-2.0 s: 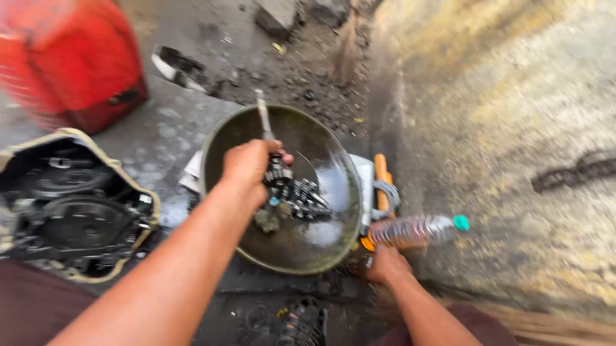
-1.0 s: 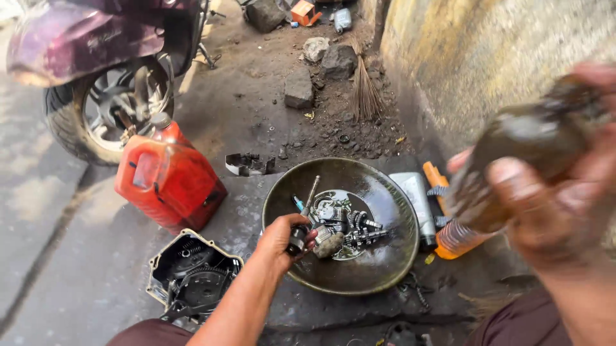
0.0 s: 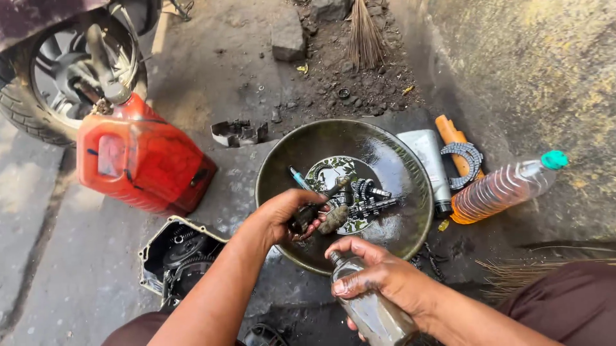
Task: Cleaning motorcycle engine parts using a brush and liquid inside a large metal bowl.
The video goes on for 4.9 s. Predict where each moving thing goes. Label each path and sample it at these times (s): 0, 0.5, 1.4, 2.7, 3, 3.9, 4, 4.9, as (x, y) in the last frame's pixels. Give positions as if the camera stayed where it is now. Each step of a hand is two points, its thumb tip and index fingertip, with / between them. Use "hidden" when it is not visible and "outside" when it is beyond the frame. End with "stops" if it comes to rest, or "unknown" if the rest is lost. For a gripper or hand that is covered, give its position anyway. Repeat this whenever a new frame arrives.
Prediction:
long metal shaft with gear: (315, 207) (316, 210) (325, 204) (337, 197) (334, 206) (336, 196) (337, 198) (336, 208)
small clear squirt bottle: (371, 303) (369, 302) (374, 290) (381, 280) (379, 286) (376, 277) (380, 274) (381, 253)
left hand: (318, 197)/(325, 207) (320, 203)/(327, 207) (330, 192)/(332, 205) (336, 200)/(345, 198) (327, 200)/(336, 206) (340, 206)/(342, 204) (335, 204)/(339, 203) (345, 201)/(347, 213)
right hand: (340, 289)/(330, 259) (338, 285)/(327, 253) (342, 275)/(332, 244) (353, 270)/(343, 238) (347, 272)/(338, 241) (351, 259)/(339, 231) (351, 258)/(338, 233) (355, 237)/(347, 214)

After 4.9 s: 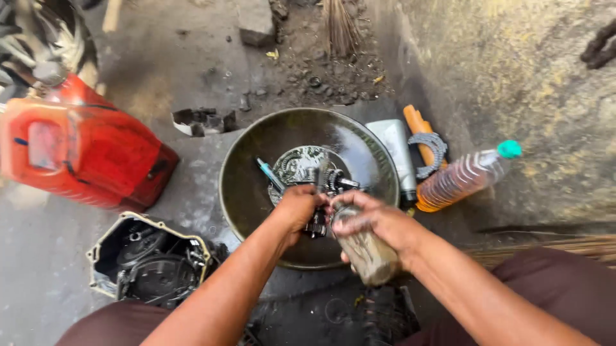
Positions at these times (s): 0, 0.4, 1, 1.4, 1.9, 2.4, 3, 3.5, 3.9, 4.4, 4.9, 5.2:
long metal shaft with gear: (319, 200) (320, 211) (313, 222) (313, 222) (307, 229) (310, 208) (306, 230) (298, 231) (300, 237) (310, 261) (291, 204) (295, 204)
small clear squirt bottle: (364, 245) (360, 268) (361, 259) (359, 257) (365, 253) (366, 248) (352, 270) (355, 267) (359, 251) (365, 272) (363, 273) (365, 266)
left hand: (328, 193)/(330, 205) (322, 184)/(330, 200) (324, 192)/(326, 197) (324, 203)/(330, 196) (325, 183)/(325, 207) (325, 183)/(327, 189) (324, 181)/(332, 190) (319, 176)/(326, 190) (317, 187)/(316, 196) (302, 166)/(305, 185) (292, 181)/(300, 186) (299, 181)/(305, 192)
right hand: (339, 230)/(330, 206) (334, 250)/(326, 225) (336, 243)/(328, 219) (333, 243)/(324, 219) (338, 241)/(330, 215) (338, 231)/(329, 205) (328, 253)/(319, 227) (328, 251)/(319, 226) (336, 236)/(323, 209) (339, 256)/(328, 228) (338, 257)/(320, 229) (339, 253)/(322, 223)

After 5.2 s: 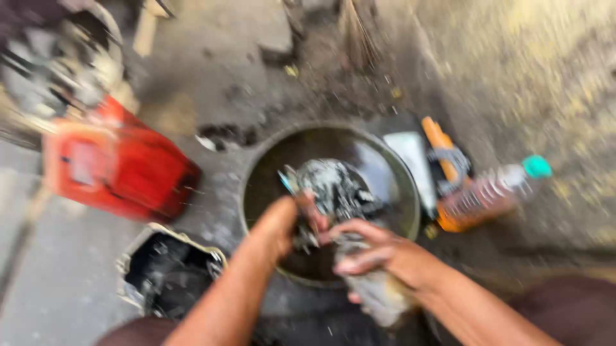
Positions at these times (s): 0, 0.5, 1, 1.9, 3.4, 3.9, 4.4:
long metal shaft with gear: (301, 219) (306, 204) (334, 217) (291, 191) (316, 176) (358, 176) (414, 176)
small clear squirt bottle: (372, 283) (371, 280) (374, 271) (457, 254) hidden hidden hidden
left hand: (305, 197)/(311, 207) (300, 187)/(312, 194) (336, 196)/(343, 209) (293, 186)/(298, 189) (314, 193)/(317, 186) unknown
right hand: (345, 270)/(327, 239) (336, 263)/(328, 235) (348, 257)/(345, 226) (451, 246)/(455, 222) unknown

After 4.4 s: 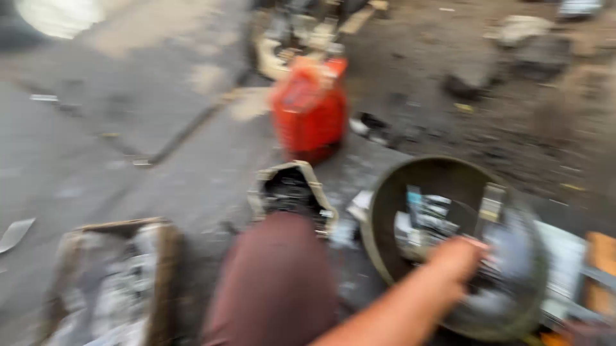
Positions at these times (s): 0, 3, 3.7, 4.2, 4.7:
long metal shaft with gear: (484, 235) (74, 199) hidden hidden hidden
blue-handled paintbrush: (414, 216) (414, 216) (414, 216) (414, 216) (336, 199)
left hand: (484, 248)/(486, 247) (73, 209)/(68, 203) outside (336, 127)/(323, 120) (339, 190)/(330, 192)

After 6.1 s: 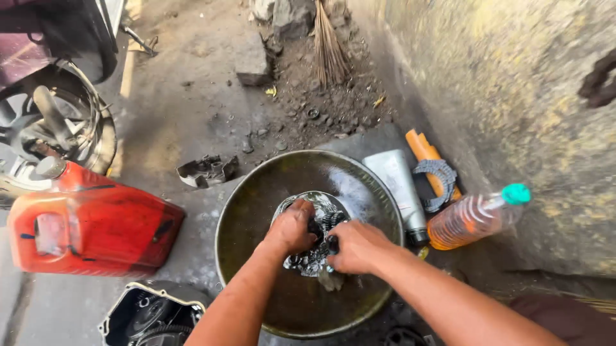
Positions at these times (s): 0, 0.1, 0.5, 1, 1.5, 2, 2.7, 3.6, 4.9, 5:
blue-handled paintbrush: (331, 258) (327, 257) (327, 256) (318, 258) (344, 201) (342, 202) (347, 204) (328, 216) (329, 229) (332, 234)
short camshaft with bearings: (312, 226) (313, 231) (307, 235) (243, 225) (276, 239) (293, 227) (286, 228) (291, 247) (287, 247) (284, 244)
left hand: (313, 237)/(309, 211) (309, 233)/(311, 210) (303, 241)/(301, 227) (227, 219)/(245, 222) (283, 234)/(279, 219) (303, 231)/(283, 214) (297, 238)/(281, 222) (277, 227)/(288, 228) (270, 218)/(282, 224) (266, 216)/(280, 223)
right hand: (328, 260)/(329, 238) (329, 260)/(327, 241) (326, 265)/(331, 255) (320, 285)/(310, 262) (328, 216)/(332, 212) (314, 208)/(316, 204) (322, 215)/(327, 210) (300, 225)/(306, 220) (304, 235)/(307, 229) (303, 242)/(306, 235)

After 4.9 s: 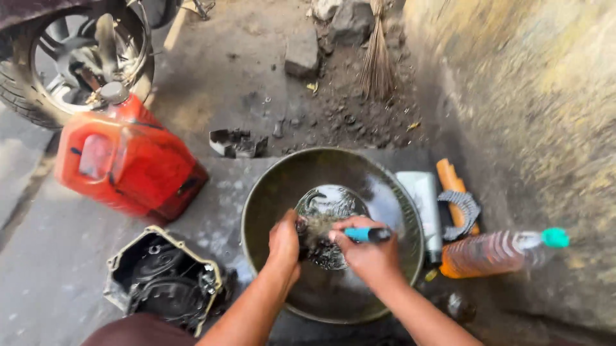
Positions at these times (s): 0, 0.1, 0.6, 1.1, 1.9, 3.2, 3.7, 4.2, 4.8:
blue-handled paintbrush: (345, 233) (346, 238) (351, 231) (358, 229) (351, 233) (352, 223) (352, 230) (350, 237) (354, 221)
short camshaft with bearings: (304, 238) (304, 235) (305, 229) (317, 231) (319, 236) (322, 232) stops
left hand: (295, 206)/(304, 215) (294, 203)/(303, 214) (306, 210)/(309, 217) (317, 214)/(319, 218) (315, 214)/(318, 221) (316, 212)/(320, 221) (316, 210)/(319, 218) stops

